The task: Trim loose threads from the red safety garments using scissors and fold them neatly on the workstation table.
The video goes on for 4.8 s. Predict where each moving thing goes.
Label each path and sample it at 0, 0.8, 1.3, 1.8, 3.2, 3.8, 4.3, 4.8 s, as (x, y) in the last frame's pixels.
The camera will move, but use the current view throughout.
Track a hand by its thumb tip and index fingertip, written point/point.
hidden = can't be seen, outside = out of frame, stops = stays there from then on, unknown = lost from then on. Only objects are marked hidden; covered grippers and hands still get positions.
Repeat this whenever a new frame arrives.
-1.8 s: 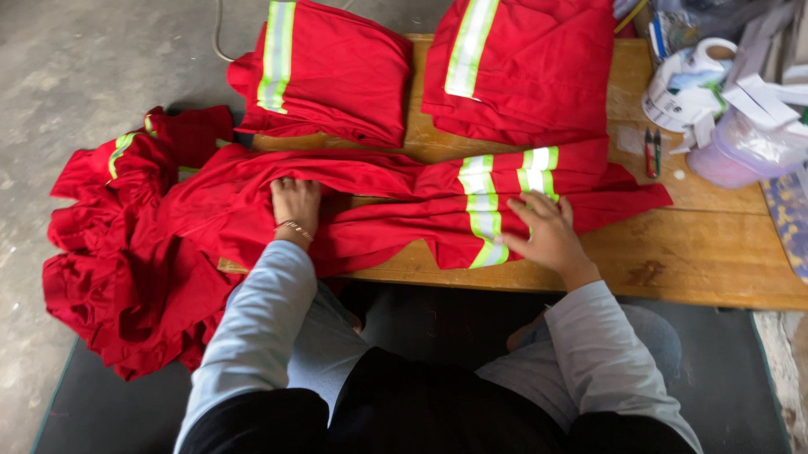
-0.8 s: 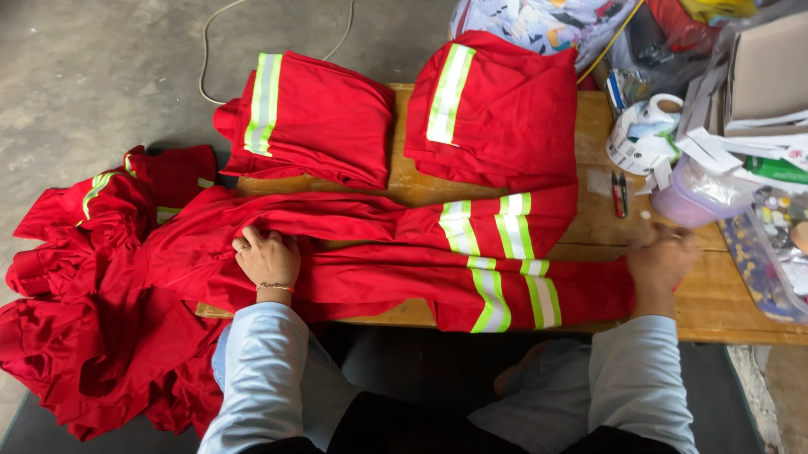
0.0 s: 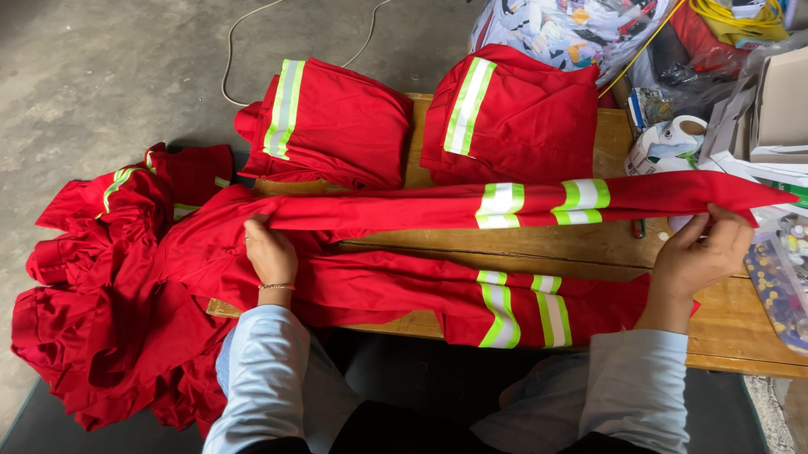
red safety trousers with reflective stripes: (391, 259) (413, 263) (413, 268) (405, 263) (437, 218) (342, 194) (362, 246) (389, 255)
left hand: (268, 237)/(266, 219) (278, 256)/(268, 240) (287, 268)/(273, 242) (271, 259)/(266, 249) (233, 241)/(234, 241) unknown
right hand: (712, 217)/(711, 206) (672, 279)/(677, 295) (702, 289)/(703, 284) (640, 235)/(643, 238) unknown

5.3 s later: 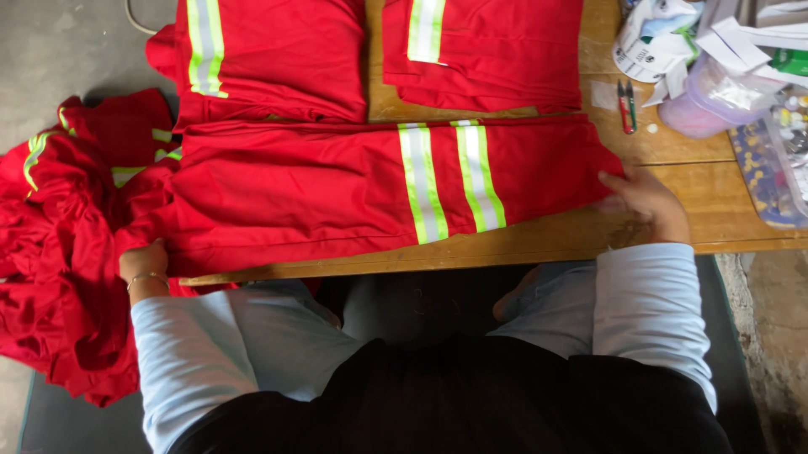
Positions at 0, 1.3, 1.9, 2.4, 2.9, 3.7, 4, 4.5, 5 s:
red safety trousers with reflective stripes: (353, 189) (334, 192) (343, 197) stops
red and green thread snips: (626, 106) (626, 106) (618, 122) (619, 132) (573, 144) (508, 204) (469, 230) (466, 225) (464, 222)
left hand: (161, 236)/(145, 256) (344, 269)/(353, 218) (485, 274)/(485, 222) (485, 274)/(483, 221) (484, 232)/(473, 209) (430, 217)/(435, 209) (408, 224)/(411, 220) (429, 214)/(409, 203) (442, 222)/(444, 212)
right hand: (603, 170)/(599, 168) (593, 154)/(619, 138) (608, 141)/(628, 138) (628, 130)/(621, 144) (539, 159)/(551, 157) (487, 217)/(485, 218) (468, 241)/(463, 239) (460, 230)/(456, 226) (454, 221)/(454, 215)

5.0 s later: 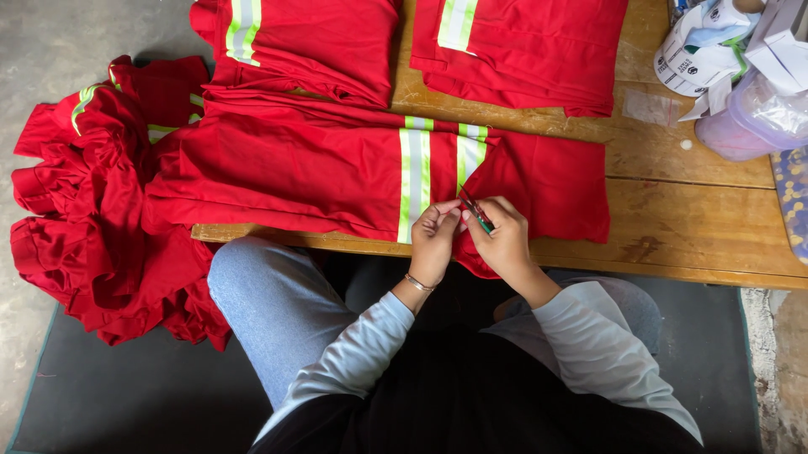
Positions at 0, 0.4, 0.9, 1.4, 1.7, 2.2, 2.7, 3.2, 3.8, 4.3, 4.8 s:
red and green thread snips: (478, 213) (488, 196) (490, 221) (483, 225) (486, 225) (486, 231) (502, 202) (494, 227) (488, 229) (506, 230) (502, 194)
left hand: (457, 212)/(461, 202) (457, 219)/(457, 205) (445, 214)/(443, 197) (453, 217)/(451, 200) (456, 219)/(454, 202) (470, 232)/(473, 211) (469, 234)/(469, 205) (459, 228)/(446, 200) (462, 230)/(451, 203) (459, 227)/(449, 202) (455, 226)/(447, 203)
right hand: (469, 212)/(470, 206) (477, 207)/(474, 214) (482, 232)/(489, 208) (482, 233)/(485, 218) (482, 234)/(485, 219) (482, 228)/(485, 226) (489, 223)/(488, 226) (487, 242)/(494, 220) (480, 237)/(483, 220) (478, 236)/(480, 210) (486, 201)/(485, 205)

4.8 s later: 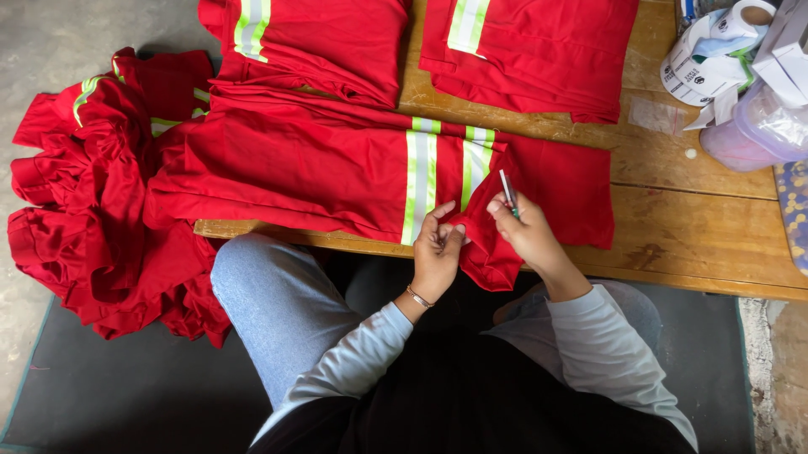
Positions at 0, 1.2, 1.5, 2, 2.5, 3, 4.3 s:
red and green thread snips: (509, 197) (481, 224) (472, 223) (475, 224) (480, 225) (478, 220) (498, 208)
right hand: (493, 204)/(491, 208) (472, 233)/(469, 207) (470, 233)/(463, 216) (472, 233)/(466, 216) (474, 233)/(476, 215) (477, 228)/(475, 215) (490, 213)/(493, 211)

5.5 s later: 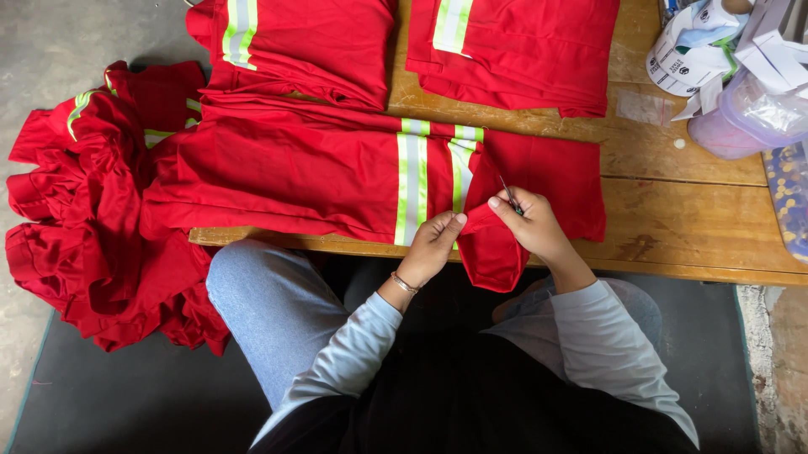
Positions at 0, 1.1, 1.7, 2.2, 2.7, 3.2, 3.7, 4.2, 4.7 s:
red and green thread snips: (511, 198) (499, 228) (510, 218) (507, 222) (492, 234) (495, 235) (509, 217) (509, 206) (535, 187)
left hand: (464, 215)/(474, 230) (475, 236)/(485, 217) (479, 237)/(481, 220) (464, 222)/(468, 222) (469, 223)/(471, 222) (472, 225)/(475, 224) (465, 222)/(468, 220) (452, 213)/(454, 215) (454, 220)/(440, 205)
right hand: (493, 201)/(493, 210) (483, 236)/(490, 235) (492, 240)/(489, 240) (488, 233)/(493, 208) (486, 241)/(493, 228) (489, 239)/(497, 237) (488, 230)/(497, 202) (498, 216)/(496, 202) (512, 189)/(516, 193)

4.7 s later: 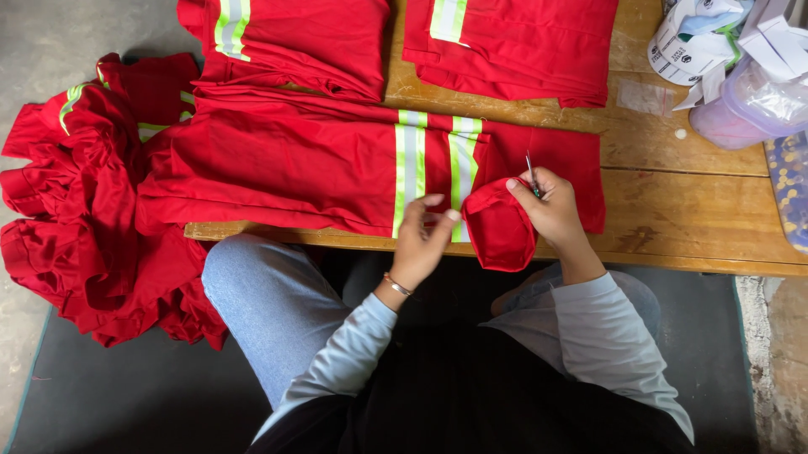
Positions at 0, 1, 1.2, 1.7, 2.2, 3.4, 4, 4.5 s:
red and green thread snips: (534, 179) (553, 171) (553, 171) (546, 173) (541, 185) (523, 176) (495, 215) (489, 211)
left hand: (453, 213)/(438, 199) (494, 226)/(502, 225) (391, 187)/(382, 194) (359, 244)/(355, 240) (475, 196)/(482, 192) (468, 194)/(460, 175) (460, 185)/(466, 189) (460, 191)/(465, 196)
right hand: (511, 182)/(515, 186) (529, 173)/(532, 178) (529, 175)/(531, 180) (522, 177)/(524, 181) (508, 205)/(515, 183) (498, 186)/(495, 172) (482, 207)/(480, 195) (481, 212)/(481, 207)

